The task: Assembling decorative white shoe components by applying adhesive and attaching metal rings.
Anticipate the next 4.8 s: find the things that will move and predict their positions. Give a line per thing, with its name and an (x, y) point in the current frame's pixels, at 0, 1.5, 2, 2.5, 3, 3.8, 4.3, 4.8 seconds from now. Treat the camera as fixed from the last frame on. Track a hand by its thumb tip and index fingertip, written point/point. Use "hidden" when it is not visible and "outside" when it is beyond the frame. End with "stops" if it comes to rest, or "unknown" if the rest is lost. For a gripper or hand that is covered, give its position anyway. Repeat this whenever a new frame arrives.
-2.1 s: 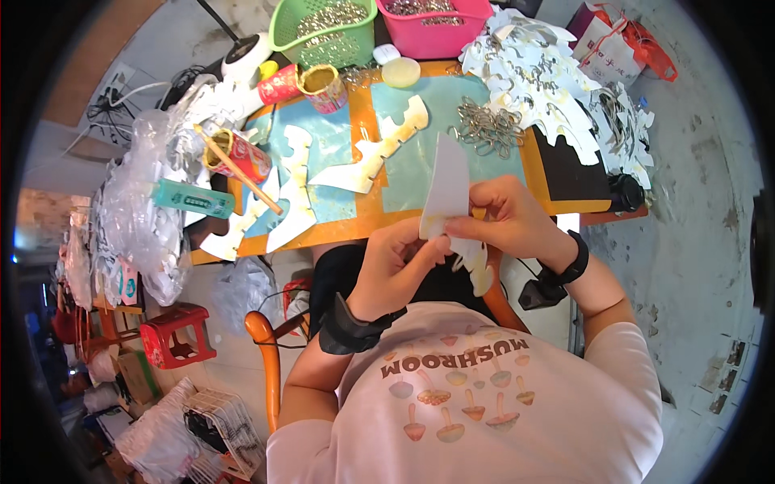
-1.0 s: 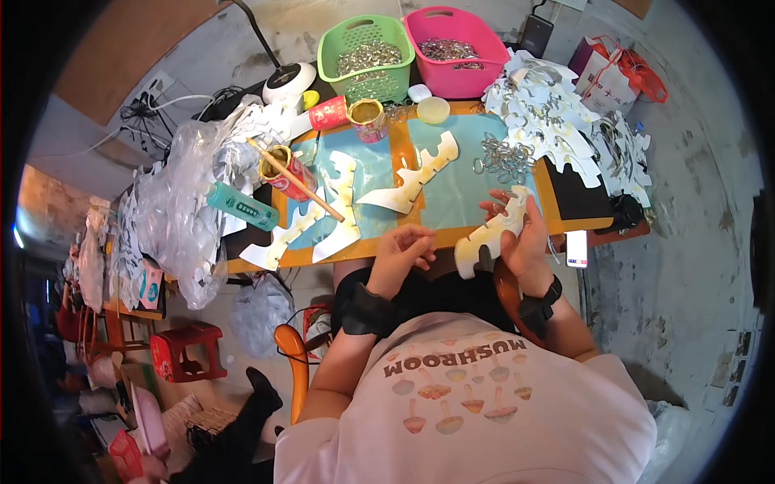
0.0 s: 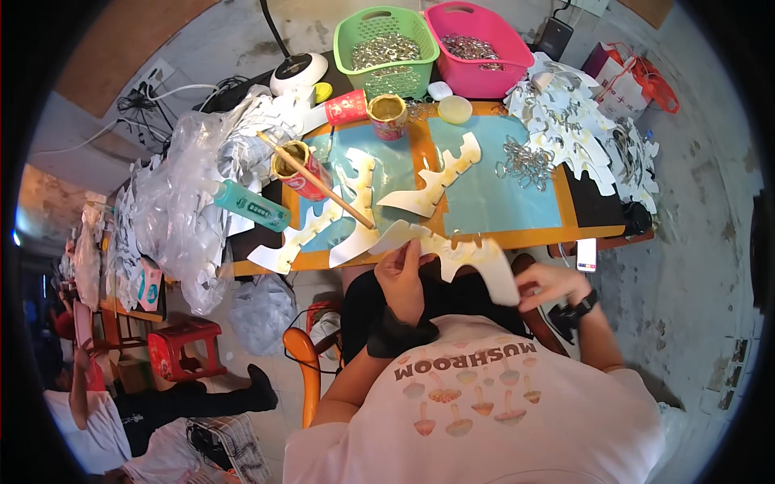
white notched shoe piece: (454, 252) (430, 245) (433, 244) (435, 237) (461, 234) (448, 239) (457, 239) (458, 240)
left hand: (419, 243)/(422, 235) (415, 241)/(413, 232) (419, 239)/(418, 232) (439, 235)/(429, 219) (474, 236)/(465, 219) (434, 249)/(426, 225) (453, 236)/(446, 204) (450, 236)/(450, 228)
right hand: (519, 292)/(506, 284) (443, 235)/(439, 231) (439, 239)/(443, 231) (452, 244)/(455, 232) (485, 237)/(487, 227) (455, 229)/(458, 223) (459, 230)/(460, 226) (466, 237)/(463, 229)

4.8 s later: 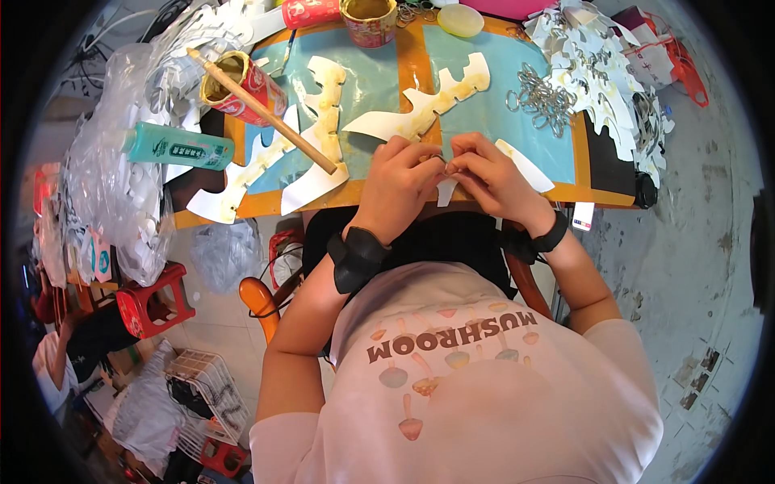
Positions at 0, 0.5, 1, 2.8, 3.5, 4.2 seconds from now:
left hand: (439, 175)/(440, 166) (425, 189)/(437, 173) (421, 188)/(432, 176) (441, 191)/(443, 181) (437, 176)/(439, 172) (439, 196)/(444, 178)

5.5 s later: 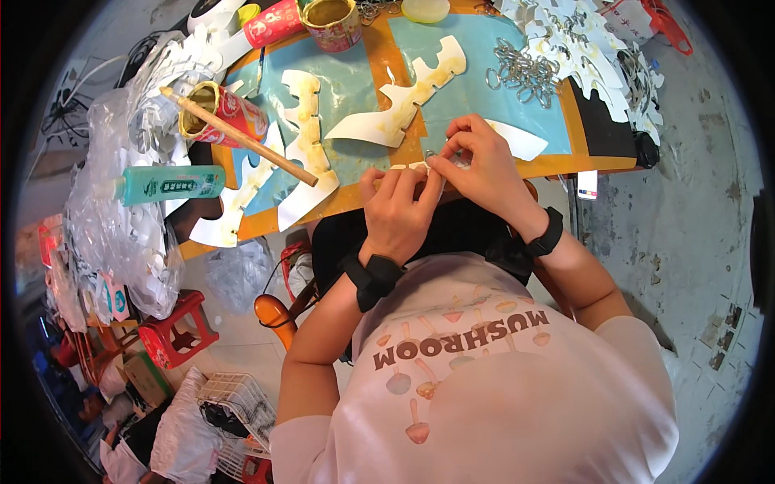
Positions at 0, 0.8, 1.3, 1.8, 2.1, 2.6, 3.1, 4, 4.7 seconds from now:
white notched shoe piece: (451, 163) (443, 170) (445, 174) (455, 164) (446, 172) (443, 174) stops
left hand: (425, 184)/(435, 169) (435, 172)/(433, 150) (433, 174)/(438, 154) (427, 182)/(443, 163) (425, 182)/(433, 161) (414, 182)/(407, 151) (416, 193)/(424, 172) (420, 183)/(420, 161) (419, 186)/(426, 173)
right hand: (439, 163)/(451, 161) (449, 162)/(457, 158) (450, 159)/(458, 154) (468, 160)/(460, 142) (464, 173)/(453, 152) (460, 186)/(444, 164) (451, 183)/(425, 158) (439, 179)/(437, 166) (446, 173)/(448, 167)

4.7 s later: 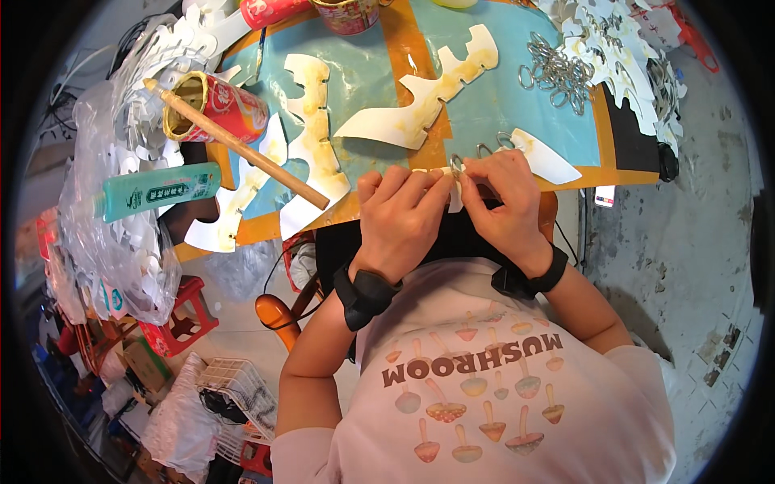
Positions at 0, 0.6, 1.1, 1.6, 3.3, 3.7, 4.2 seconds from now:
white notched shoe piece: (459, 184) (459, 184) (462, 181) (474, 176) (474, 170) (471, 171) (469, 177)
left hand: (437, 191)/(447, 179) (437, 195)/(445, 175) (432, 198)/(449, 174) (433, 203)/(452, 175) (433, 195)/(442, 179) (415, 198)/(437, 186) (427, 210)/(442, 178)
right hand: (468, 179)/(471, 174) (470, 191)/(461, 178) (469, 193)/(458, 179) (491, 193)/(496, 162) (466, 204)/(462, 180) (465, 208)/(454, 182) (488, 195)/(487, 169)

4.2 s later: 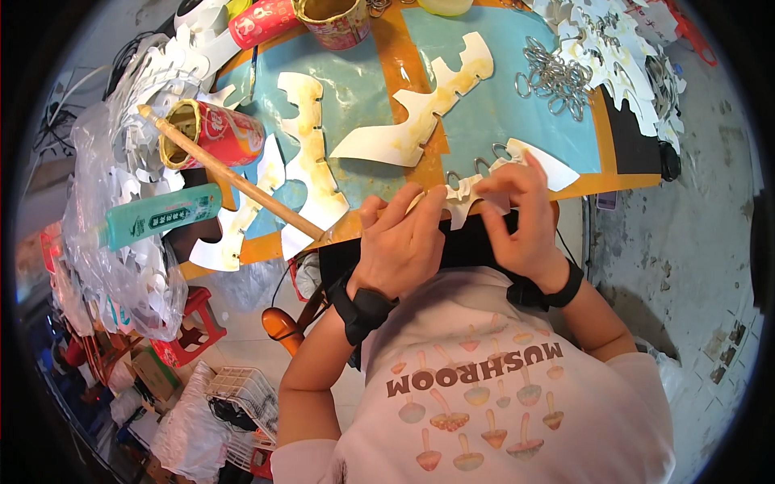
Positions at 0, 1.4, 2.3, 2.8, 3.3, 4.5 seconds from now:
white notched shoe piece: (467, 190) (466, 191) (485, 180) (496, 263) (508, 270) (486, 266)
left hand: (426, 223)/(440, 192) (412, 232)/(443, 195) (412, 228)/(446, 199) (462, 275)/(492, 278) (433, 308)/(464, 303) (474, 263)/(486, 250)
right hand: (487, 207)/(484, 183) (491, 208)/(470, 197) (609, 202)/(623, 186) (606, 213)/(607, 193) (509, 251)/(504, 251) (508, 257)/(487, 255)

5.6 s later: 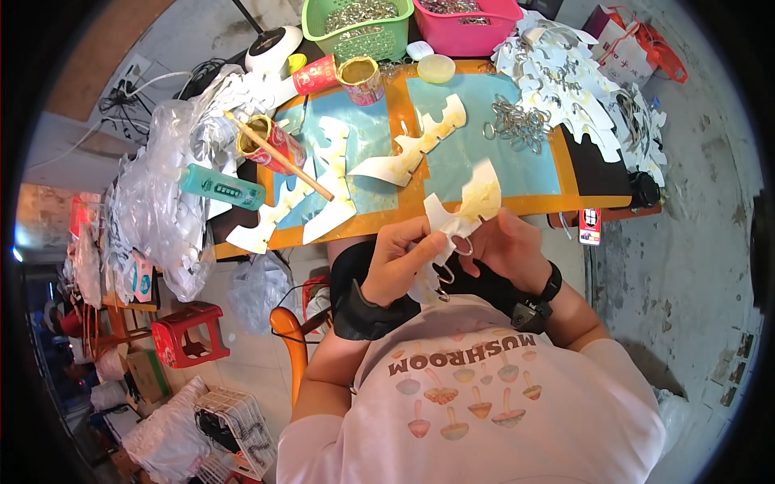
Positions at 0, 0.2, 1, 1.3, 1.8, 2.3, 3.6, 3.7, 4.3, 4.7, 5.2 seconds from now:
white notched shoe piece: (451, 227) (452, 222) (446, 218) (449, 218) (468, 196) (464, 200) (447, 204) (446, 204) (441, 212) stops
small metal ring: hidden hidden hidden hidden hidden hidden (428, 189) (431, 188) (429, 196) (427, 201) (415, 205)
left hand: (442, 239)/(458, 244) (443, 234)/(451, 242) (425, 200)/(435, 207) (418, 200)/(422, 194) (427, 206)/(420, 206) (422, 207)/(415, 202) (418, 214)/(408, 204) (417, 215)/(408, 205) (414, 215)/(407, 213) (411, 216)/(404, 211) (412, 214)/(396, 203)
right hand: (483, 208)/(460, 213) (472, 207)/(455, 215) (470, 211)/(453, 216) (463, 219)/(458, 213) (496, 128)/(491, 117) (421, 73)/(418, 69) (437, 206)/(437, 187) (440, 203)/(440, 184) (439, 207)/(442, 191) (435, 213)/(435, 197) (425, 212)/(424, 202)

